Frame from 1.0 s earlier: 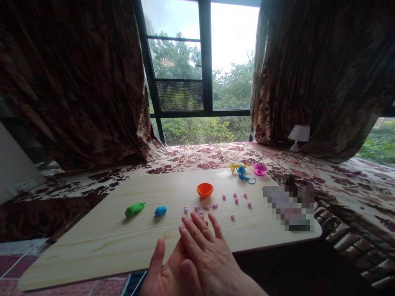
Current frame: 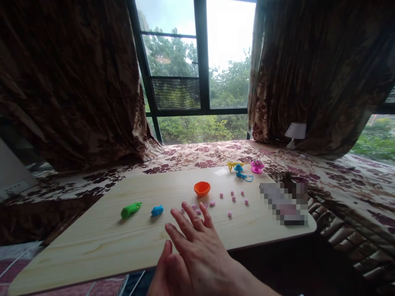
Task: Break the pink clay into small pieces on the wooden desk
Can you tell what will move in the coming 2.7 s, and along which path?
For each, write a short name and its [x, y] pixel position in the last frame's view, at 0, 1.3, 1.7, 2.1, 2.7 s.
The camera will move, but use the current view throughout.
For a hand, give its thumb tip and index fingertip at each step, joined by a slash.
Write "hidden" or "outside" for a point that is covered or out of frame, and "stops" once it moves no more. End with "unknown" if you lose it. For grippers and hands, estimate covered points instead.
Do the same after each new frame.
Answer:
right hand: [170, 264]/[168, 225] outside/[155, 255] [195, 219]/[189, 208] [206, 250]/[202, 252] [225, 204]/[225, 205]

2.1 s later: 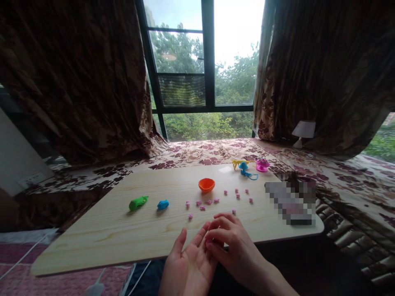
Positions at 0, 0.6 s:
right hand: [211, 244]/[207, 246] [229, 200]/[230, 201]

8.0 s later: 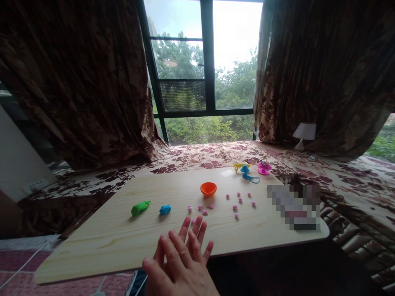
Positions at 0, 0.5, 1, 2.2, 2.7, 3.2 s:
left hand: [171, 242]/[187, 219] [191, 246]/[200, 232] [163, 240]/[184, 216] unknown
right hand: outside/[146, 260] outside/[151, 256] [166, 291]/[165, 245] [165, 285]/[158, 251] [162, 291]/[153, 258] [168, 286]/[170, 237]

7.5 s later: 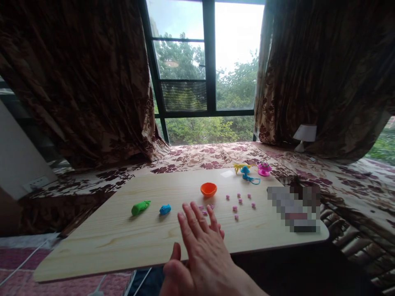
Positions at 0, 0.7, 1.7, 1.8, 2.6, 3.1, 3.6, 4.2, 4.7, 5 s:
small pink clay ball: [235, 209] [235, 209] [235, 209] [235, 209] [235, 209] [235, 209] [235, 209] [235, 209] [228, 206] [203, 244]
small pink clay scrap: hidden [211, 207] [211, 207] [211, 207] [211, 207] [209, 211] [206, 225] [202, 245] stops
left hand: [175, 244]/[197, 220] [194, 242]/[205, 229] [194, 241]/[199, 232] [193, 240]/[198, 232] [186, 244]/[190, 233] [184, 246]/[190, 234] [199, 248]/[200, 239] [201, 248]/[200, 242] [203, 244]/[202, 243] [203, 246]/[204, 242]
right hand: [173, 265]/[179, 218] [197, 253]/[190, 240] [247, 205]/[241, 203] [246, 205]/[241, 205] [219, 209]/[215, 212] [213, 212]/[208, 216] [204, 242]/[198, 244] [241, 205]/[232, 206] [231, 208]/[228, 211] [209, 244]/[201, 249]

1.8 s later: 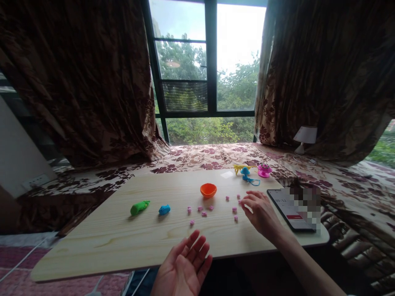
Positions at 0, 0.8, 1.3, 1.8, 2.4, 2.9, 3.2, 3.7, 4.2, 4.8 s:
small pink clay ball: [235, 210] [235, 210] [235, 210] [235, 210] [235, 210] [228, 207] [202, 245] [204, 245] [203, 247] [203, 250]
small pink clay scrap: [210, 208] [210, 208] [208, 211] [205, 226] [201, 247] [201, 248] [199, 248] [202, 247] [202, 249] [202, 252]
left hand: [192, 241]/[197, 232] [185, 245]/[189, 234] [183, 247]/[189, 235] [198, 249]/[199, 240] [200, 249]/[199, 243] [202, 245]/[201, 244] [202, 247]/[203, 243] [203, 246]/[207, 242] [203, 251]/[208, 252] [205, 249]/[203, 257]
right hand: [246, 206]/[240, 206] [218, 210]/[214, 213] [212, 213]/[207, 217] [203, 243]/[197, 246] [240, 206]/[231, 207] [231, 209]/[227, 212] [208, 246]/[200, 251] [209, 250]/[205, 252] [210, 253]/[207, 256] [204, 248]/[205, 250]

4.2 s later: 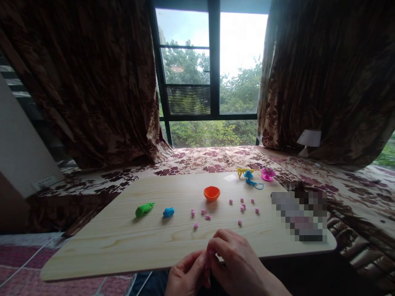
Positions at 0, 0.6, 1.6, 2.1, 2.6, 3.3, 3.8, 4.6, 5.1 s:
left hand: [209, 254]/[213, 256] [211, 252]/[209, 261] [209, 249]/[208, 251] [209, 254]/[206, 245] [212, 253]/[210, 246] [206, 248]/[204, 249] [200, 247]/[201, 241] [196, 247]/[200, 243] [200, 247]/[201, 231]
right hand: [216, 256]/[213, 260] [210, 251]/[210, 253] [213, 240]/[210, 244] [209, 249]/[205, 252] [214, 251]/[208, 256] [212, 244]/[209, 253] [218, 242]/[209, 241] [221, 234]/[214, 221] [194, 258]/[186, 227]

